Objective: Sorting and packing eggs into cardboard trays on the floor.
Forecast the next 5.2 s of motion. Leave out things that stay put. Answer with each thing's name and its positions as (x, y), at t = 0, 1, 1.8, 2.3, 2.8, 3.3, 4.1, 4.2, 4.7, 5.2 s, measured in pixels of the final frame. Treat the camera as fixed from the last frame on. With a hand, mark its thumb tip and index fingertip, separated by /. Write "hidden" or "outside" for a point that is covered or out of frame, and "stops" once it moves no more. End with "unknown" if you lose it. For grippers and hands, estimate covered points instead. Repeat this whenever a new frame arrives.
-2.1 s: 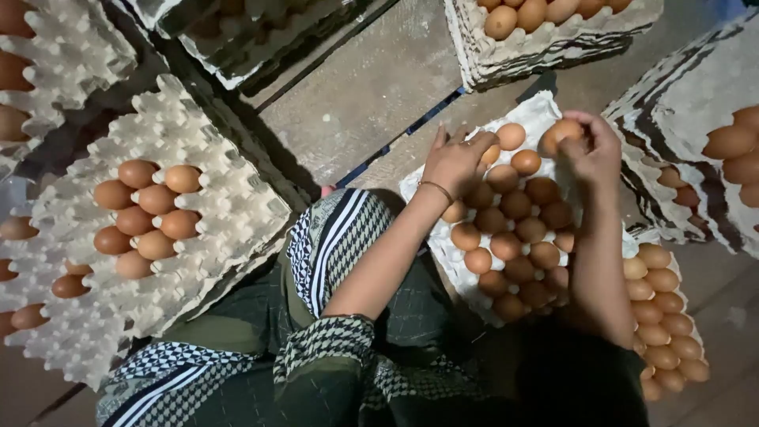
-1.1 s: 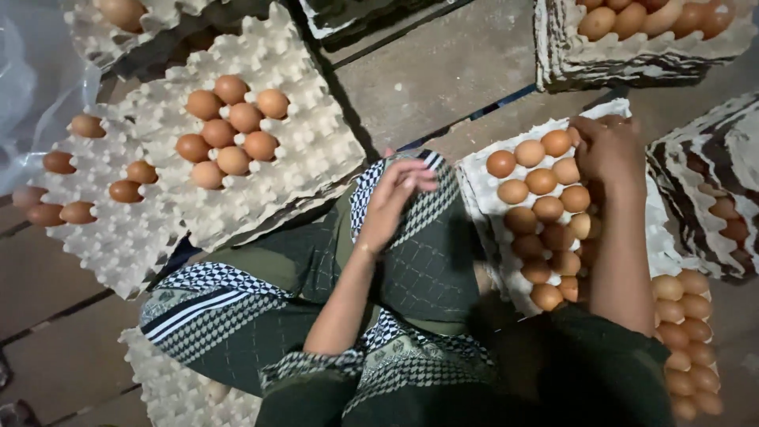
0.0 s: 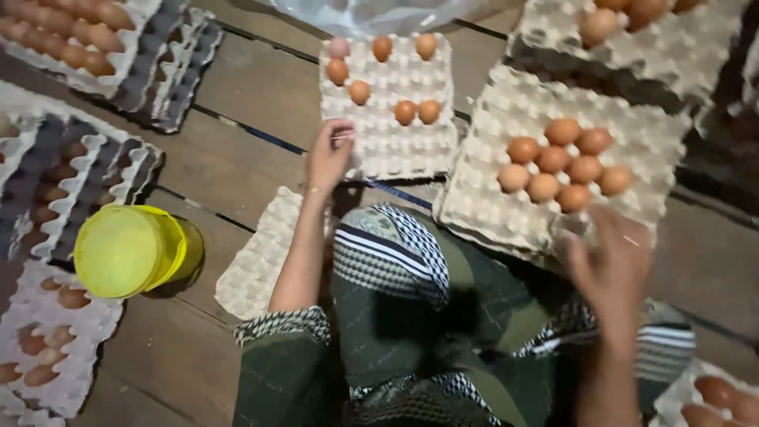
pale pinkish egg: (339, 47) (349, 42) (404, 119) (609, 258) (735, 356) outside (733, 366) (735, 369) outside outside
brown egg: (338, 71) hidden (421, 155) (612, 316) outside outside outside stops
reddish-brown egg: (404, 113) hidden (460, 209) (580, 336) hidden hidden outside outside outside outside
left hand: (348, 144)/(350, 127) (359, 52)/(341, 41) (377, 114)/(416, 119) (573, 237)/(598, 226) (686, 328)/(698, 311) (698, 337)/(711, 323) (677, 313)/(701, 326) (675, 310)/(703, 327) (726, 374)/(734, 371) (713, 394)/(723, 392)
right hand: (572, 242)/(591, 208) (403, 110)/(404, 102) (461, 171)/(446, 171) (596, 305)/(586, 274) outside outside outside outside (695, 408)/(744, 389) outside

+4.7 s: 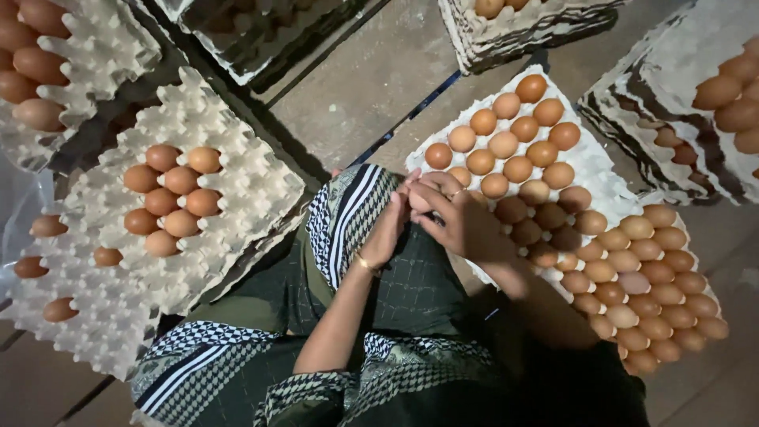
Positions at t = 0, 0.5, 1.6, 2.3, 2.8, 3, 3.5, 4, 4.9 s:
pale pinkish egg: (427, 193) (592, 163) hidden hidden hidden hidden hidden hidden (567, 165)
dark brown egg: (30, 267) (30, 267) (30, 267) (30, 267) (30, 267) (30, 267) (54, 259) outside (139, 252)
light tan egg: (47, 225) (47, 225) (47, 225) (47, 225) (47, 225) (47, 225) (68, 231) outside (255, 226)
orange-brown egg: (59, 310) (59, 310) (59, 310) (92, 288) (80, 286) (75, 287) (64, 288) (52, 289) (243, 212)
golden-brown egg: (107, 256) (107, 256) (107, 256) (110, 240) (111, 231) (114, 217) (95, 231) (70, 250) (318, 243)
left hand: (393, 189)/(418, 168) (401, 208)/(421, 191) (149, 338)/(164, 349) (107, 286)/(90, 286) (85, 275)/(82, 287) (50, 286)/(64, 281) (101, 243)/(92, 244) outside/(23, 282) (183, 230)/(198, 204)
right hand: (418, 220)/(407, 184) (577, 165)/(607, 148) (281, 185)/(274, 177) (144, 250)/(149, 231) (104, 228)/(112, 230) (91, 195)/(100, 210) (106, 221)/(111, 209) (22, 235)/(40, 238) (302, 224)/(282, 180)

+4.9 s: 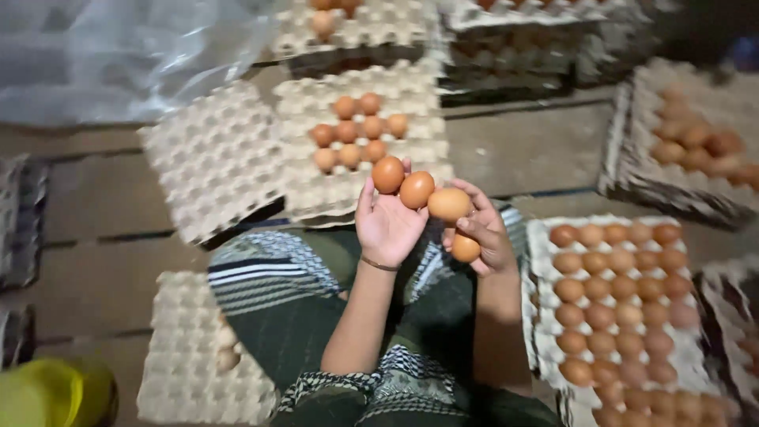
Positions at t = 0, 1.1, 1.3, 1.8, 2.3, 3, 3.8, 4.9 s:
dark brown egg: (388, 174) (532, 215) (538, 217) (540, 223) (535, 225) (541, 229) (525, 239) (541, 240)
light tan egg: (449, 204) (698, 319) stops
orange-brown egg: (416, 189) (537, 240) (545, 241) (601, 287) (684, 344) (703, 347) stops
golden-brown egg: (466, 246) hidden hidden hidden hidden (746, 381) (613, 285) (644, 257)
left hand: (367, 177)/(393, 164) (518, 205)/(540, 212) (526, 205)/(551, 213) (526, 211)/(547, 215) (522, 214)/(539, 209) (528, 222)/(546, 214) (510, 224)/(531, 217) (523, 237)/(545, 223)
right hand: (460, 224)/(460, 181) (610, 303)/(617, 305) (538, 252)/(561, 246) (576, 318)/(603, 305) (672, 331)/(692, 342) (709, 362)/(754, 374) (616, 259)/(613, 258) (635, 243)/(646, 210)

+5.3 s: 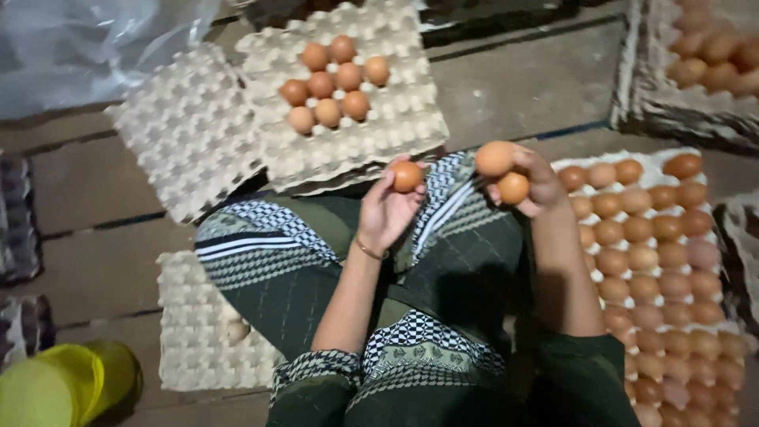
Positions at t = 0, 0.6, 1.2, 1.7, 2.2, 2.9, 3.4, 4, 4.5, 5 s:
dark brown egg: (406, 177) (280, 159) (282, 75) (278, 73) (275, 75) (260, 72) (262, 72) stops
golden-brown egg: (512, 187) hidden hidden (422, 89) (431, 91) hidden hidden (634, 169) (638, 166) (631, 172)
light brown egg: (496, 158) (377, 108) (364, 106) stops
tan egg: (579, 208) (579, 208) (579, 208) (579, 208) (579, 208) (579, 208) (579, 208) (579, 208) (579, 208) (560, 206)
left hand: (390, 171)/(405, 155) (289, 162)/(265, 149) (292, 81)/(279, 61) (284, 74)/(284, 60) (270, 71)/(272, 57) (252, 66)/(256, 50) (258, 70)/(258, 51) (260, 73)/(263, 53) (266, 71)/(263, 52) (268, 77)/(264, 53)
right hand: (519, 152)/(491, 154) (385, 125)/(389, 112) (397, 107)/(394, 86) (447, 80)/(443, 68) (451, 86)/(444, 75) (621, 162)/(634, 159) (605, 162)/(619, 163) (648, 178)/(661, 164) (602, 169)/(615, 168) (550, 216)/(572, 205)

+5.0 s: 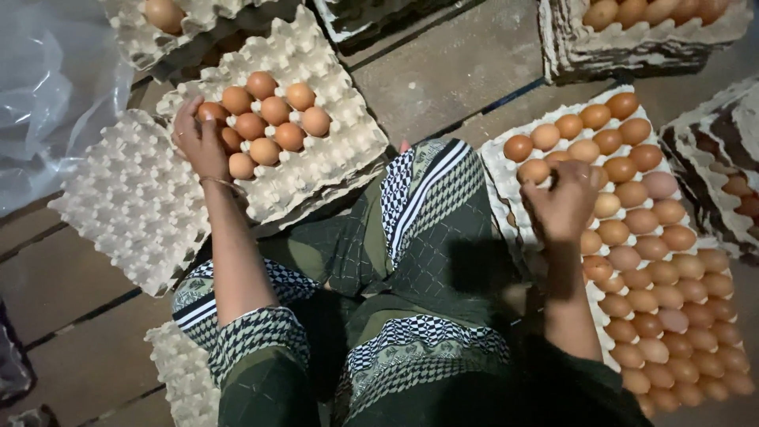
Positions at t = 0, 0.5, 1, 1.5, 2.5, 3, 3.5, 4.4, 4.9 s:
dark brown egg: (211, 115) (220, 114) stops
tan egg: (534, 172) (454, 151) (283, 65) (293, 83) (290, 75) stops
pale grey cardboard egg tray: (134, 202) (134, 202) (134, 202) (134, 202) (117, 188) (70, 178) (74, 187) (106, 177) (95, 169)
left hand: (214, 119)/(204, 97) (223, 120)/(211, 99) (232, 121)/(217, 99) (142, 173)/(140, 165) (177, 227)/(168, 230) (147, 227)/(144, 222) (140, 242)/(137, 229) (151, 243)/(147, 233) (152, 240)/(149, 236)
right hand: (528, 184)/(546, 167) (469, 159)/(457, 131) (293, 81)/(276, 49) (305, 95)/(294, 71) (340, 49)/(328, 60) (340, 47)/(326, 61) (354, 43)/(340, 55) (350, 51)/(336, 64) (350, 52)/(347, 56)

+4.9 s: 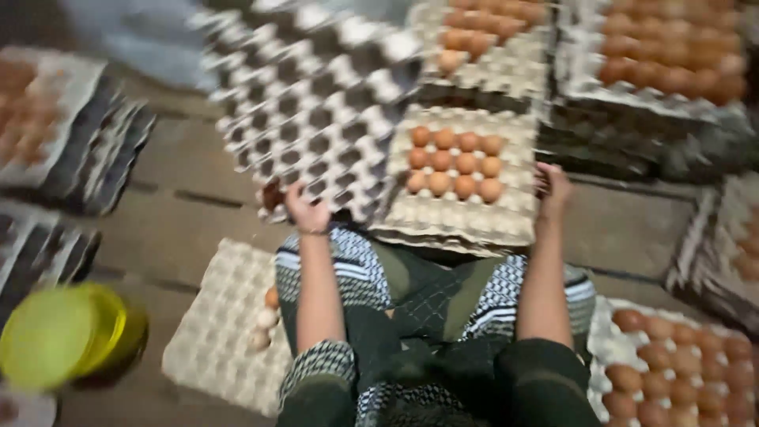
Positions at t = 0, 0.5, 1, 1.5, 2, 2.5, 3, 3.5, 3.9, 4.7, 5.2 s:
pale grey cardboard egg tray: (311, 107) (423, 204) (453, 232) (476, 228) hidden hidden hidden hidden hidden hidden hidden
left hand: (302, 182)/(303, 178) (350, 195)/(354, 173) (334, 190)/(362, 178) (345, 183)/(381, 159) (349, 180)/(382, 154) (312, 177)/(320, 178) (379, 189)/(383, 173) (355, 187)/(361, 184) (297, 211)/(283, 200) (304, 168)/(285, 150) (318, 161)/(312, 148)
right hand: (551, 165)/(541, 164) (584, 215)/(534, 199) (540, 297)/(532, 273) (550, 316)/(558, 287) outside (564, 207)/(562, 203) (540, 209)/(521, 208) (555, 212)/(530, 209) (546, 213)/(529, 214) (538, 217)/(534, 226) (541, 212)/(538, 222)

